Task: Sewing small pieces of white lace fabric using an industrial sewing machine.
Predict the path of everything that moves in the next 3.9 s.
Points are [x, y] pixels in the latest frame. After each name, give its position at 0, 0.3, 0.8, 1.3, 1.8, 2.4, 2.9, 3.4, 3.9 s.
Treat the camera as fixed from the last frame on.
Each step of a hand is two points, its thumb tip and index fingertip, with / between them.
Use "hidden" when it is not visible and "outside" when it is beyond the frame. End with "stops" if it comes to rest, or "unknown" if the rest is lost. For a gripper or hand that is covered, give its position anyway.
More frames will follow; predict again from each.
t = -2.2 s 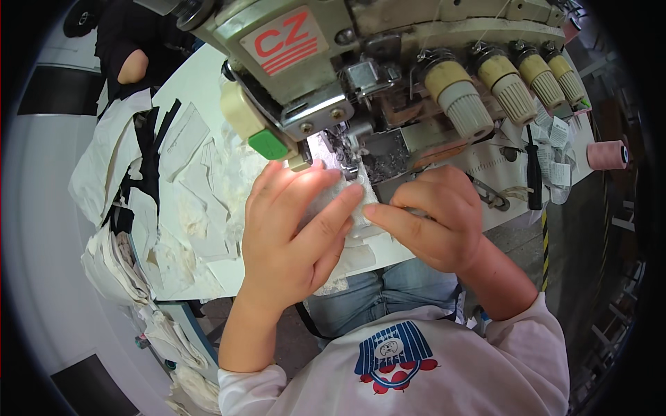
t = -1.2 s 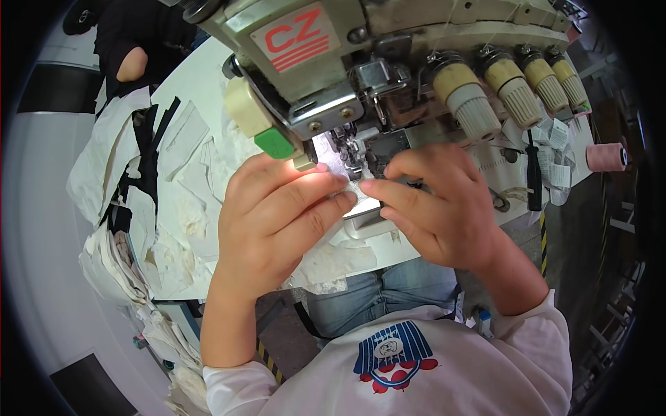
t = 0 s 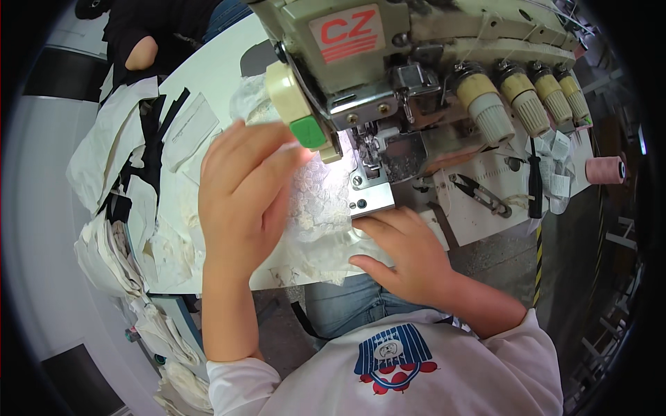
white lace garment panel: [312, 198] [300, 181] [309, 193] [324, 193] [328, 187] stops
sheer white lace piece: hidden hidden hidden hidden hidden [192, 200] [192, 204] [151, 204] [157, 201]
left hand: [289, 170]/[298, 155] [288, 227]/[310, 195] [272, 166]/[281, 129] [342, 255]/[344, 211] [352, 238]/[341, 183] [193, 240]/[187, 223] [174, 211]/[172, 205] [110, 200]/[106, 192] [93, 203]/[89, 191]
right hand: [356, 258]/[358, 222] [342, 265]/[337, 225] [341, 238]/[336, 238] [363, 240]/[350, 232] [373, 236]/[357, 237] [364, 290]/[354, 281] [353, 305]/[345, 296] [348, 312]/[339, 302] [350, 313]/[341, 305]

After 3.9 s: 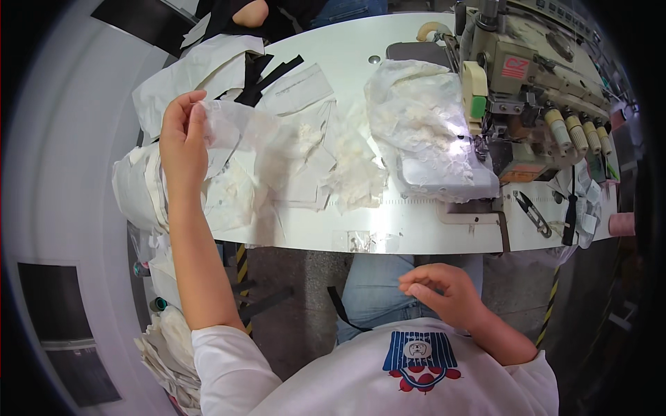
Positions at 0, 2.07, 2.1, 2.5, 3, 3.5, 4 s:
sheer white lace piece: [265, 130] [285, 124] [293, 120] [290, 116] stops
cream-white lace piece: [351, 127] [351, 127] [351, 127] [340, 141] [340, 134] [340, 134] hidden
floral embroidered white lace piece: hidden hidden hidden [230, 190] [230, 190] [243, 210] [301, 129]
left hand: [199, 102]/[198, 91] [264, 122]/[263, 105] [275, 127]/[275, 109] [338, 129]/[334, 122] [248, 209]/[243, 196] [251, 207]/[250, 205] [284, 103]/[288, 101]
right hand: [412, 288]/[404, 281] [405, 275]/[397, 269] [406, 274]/[399, 269] [402, 281]/[395, 273] [413, 276]/[404, 270] [409, 280]/[403, 273] [407, 284]/[401, 277]

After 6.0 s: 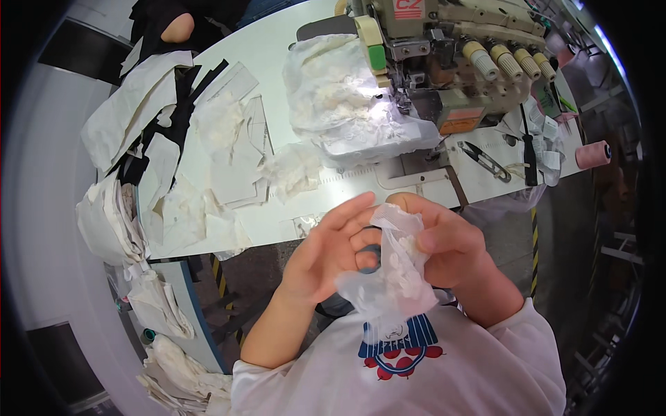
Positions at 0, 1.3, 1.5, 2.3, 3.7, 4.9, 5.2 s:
white lace garment panel: [369, 125] [369, 125] [369, 125] [369, 125] [348, 133] [341, 125] [345, 130]
floral embroidered white lace piece: [393, 268] [359, 230] [382, 212] [392, 112] [414, 106] [426, 106] [424, 114]
left hand: [318, 228]/[368, 194] [306, 225]/[290, 196] [304, 218]/[289, 191] [316, 88]/[316, 64] [378, 191]/[379, 169] [365, 153]/[366, 139] [364, 148]/[363, 136]
right hand: [427, 231]/[382, 218] [417, 208]/[380, 206] [402, 221]/[376, 211] [402, 175]/[402, 160] [392, 182]/[388, 196] [390, 186]/[385, 191] [394, 204]/[388, 207]

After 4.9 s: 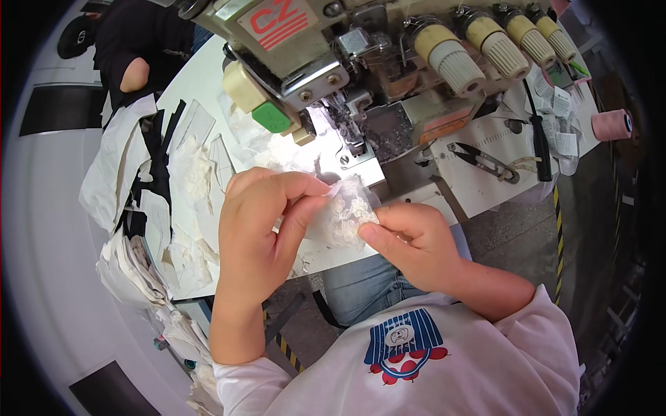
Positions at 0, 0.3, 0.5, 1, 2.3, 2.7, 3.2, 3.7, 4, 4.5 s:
white lace garment panel: [297, 166] [302, 171] [301, 169] [302, 169] [305, 177] [304, 170] [302, 167] [303, 167] [311, 169] [317, 168]
floral embroidered white lace piece: [338, 213] [342, 223] [342, 223] [344, 221] [347, 211] [349, 195] [349, 186] [349, 186] [341, 186] [342, 188]
left hand: [323, 205]/[319, 192] [320, 199]/[314, 188] [322, 194]/[320, 186] [326, 193]/[323, 184] [341, 225]/[348, 188] [345, 213]/[355, 165] [343, 207]/[353, 161] [345, 206]/[340, 163] [359, 226]/[361, 208] [355, 232]/[361, 213]
right hand: [361, 235]/[361, 234] [369, 252]/[367, 249] [371, 250]/[367, 252] [366, 244]/[369, 251] [371, 237]/[391, 251] [378, 215]/[381, 232] [375, 205]/[378, 225] [373, 210]/[367, 221] [378, 232]/[367, 222] [375, 225]/[366, 214]

